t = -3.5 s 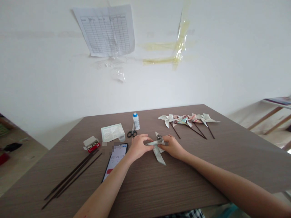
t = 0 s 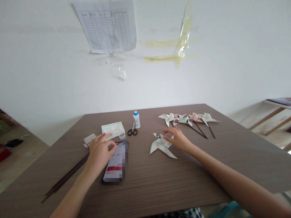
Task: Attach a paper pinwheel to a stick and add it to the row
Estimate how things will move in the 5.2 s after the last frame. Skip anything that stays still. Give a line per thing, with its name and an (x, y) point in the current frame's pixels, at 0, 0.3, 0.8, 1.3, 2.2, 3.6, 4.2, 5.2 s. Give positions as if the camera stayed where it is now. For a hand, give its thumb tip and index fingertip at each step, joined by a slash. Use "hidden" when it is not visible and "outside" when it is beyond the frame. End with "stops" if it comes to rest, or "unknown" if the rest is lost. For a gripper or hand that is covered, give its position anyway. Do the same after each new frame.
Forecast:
thin dark brown stick: (105, 146) (134, 146) (145, 148) (145, 152) (145, 152) (140, 150) (140, 149) (150, 156)
left hand: (113, 144)/(115, 148) (140, 141)/(143, 146) (148, 145)/(149, 144) (143, 147)/(144, 150) (144, 152)/(144, 155) (138, 151)/(139, 152) (138, 148)/(143, 146) (150, 156)/(155, 154)
right hand: (162, 137)/(160, 134) (158, 142)/(155, 140) (158, 143)/(157, 144) (158, 140)/(159, 142) (158, 140)/(159, 141) (162, 148)/(162, 143) (166, 146)/(166, 142) (165, 146)/(164, 143)

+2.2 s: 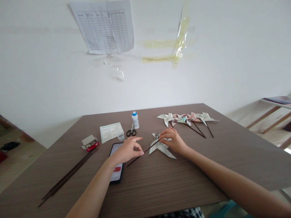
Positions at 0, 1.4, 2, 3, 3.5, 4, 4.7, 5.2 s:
thin dark brown stick: (144, 153) (139, 150) (139, 150) (150, 156) stops
left hand: (143, 153)/(143, 156) (137, 151)/(138, 153) (137, 149)/(142, 147) (149, 157)/(154, 155) (149, 157)/(153, 156) stops
right hand: (157, 140)/(157, 141) (162, 148)/(161, 144) (165, 146)/(165, 142) (164, 147)/(163, 143) (163, 147)/(163, 144) (164, 146)/(162, 144) (160, 146)/(159, 143) unknown

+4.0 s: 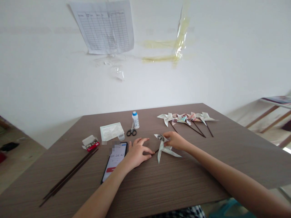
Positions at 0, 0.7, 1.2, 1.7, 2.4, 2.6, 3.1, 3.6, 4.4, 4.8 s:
thin dark brown stick: (151, 155) (151, 156) (151, 156) (152, 156) (152, 156) (150, 156) (150, 158) (150, 157) (154, 161) (154, 160)
left hand: (149, 157)/(154, 155) (149, 158)/(154, 157) (149, 158)/(154, 157) (149, 157)/(154, 157) (150, 157)/(154, 157) (150, 158)/(154, 157) (151, 157)/(152, 152) (151, 157)/(150, 149) (154, 159)/(152, 144) (154, 158)/(152, 143)

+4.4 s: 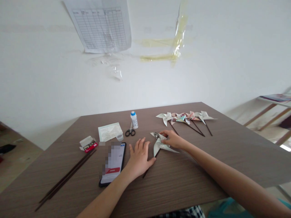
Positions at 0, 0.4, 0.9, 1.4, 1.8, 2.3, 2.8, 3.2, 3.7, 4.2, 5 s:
white paper pinwheel: (160, 142) (160, 142) (162, 137) (161, 136) (161, 135) (156, 131) (157, 132) (158, 124) (157, 123) (153, 126) (149, 124)
thin dark brown stick: (153, 161) (153, 161) (155, 155) (157, 155) (157, 154) (164, 149) (172, 145) (172, 138) (170, 134) (164, 134) (160, 131)
left hand: (153, 159)/(151, 145) (152, 158)/(151, 144) (149, 158)/(152, 143) (152, 158)/(151, 143) (151, 157)/(150, 142) (147, 153)/(146, 138) (147, 153)/(145, 139) (147, 153)/(145, 139) (147, 154)/(145, 140) (148, 156)/(148, 143) (150, 156)/(151, 146)
right hand: (162, 142)/(158, 136) (163, 142)/(158, 135) (163, 136)/(160, 131) (162, 139)/(161, 140) (159, 147)/(159, 151) (160, 143)/(160, 146) (168, 140)/(168, 142) (167, 133)/(167, 135) (166, 130)/(167, 133) (164, 131)/(164, 132) (165, 133)/(159, 134)

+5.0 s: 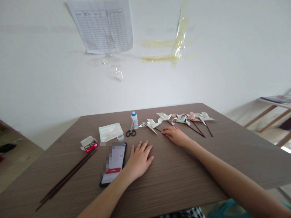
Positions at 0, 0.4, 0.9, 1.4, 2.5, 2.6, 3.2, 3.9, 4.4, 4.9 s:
white paper pinwheel: (151, 125) (157, 120) (160, 119) stops
thin dark brown stick: (161, 132) (166, 129) (167, 128) (167, 128) (165, 129) stops
left hand: (151, 156)/(152, 146) (151, 157)/(152, 146) (151, 156)/(152, 146) (150, 157)/(152, 146) (151, 156)/(152, 147) (151, 156)/(152, 147) (151, 156)/(152, 146) (116, 159)/(116, 146) (109, 163)/(111, 151) (109, 165)/(110, 153)
right hand: (166, 134)/(160, 134) (171, 132)/(164, 130) (171, 130)/(166, 128) (173, 131)/(166, 128) (166, 131)/(163, 128) (167, 130)/(163, 127) (155, 147)/(149, 141) stops

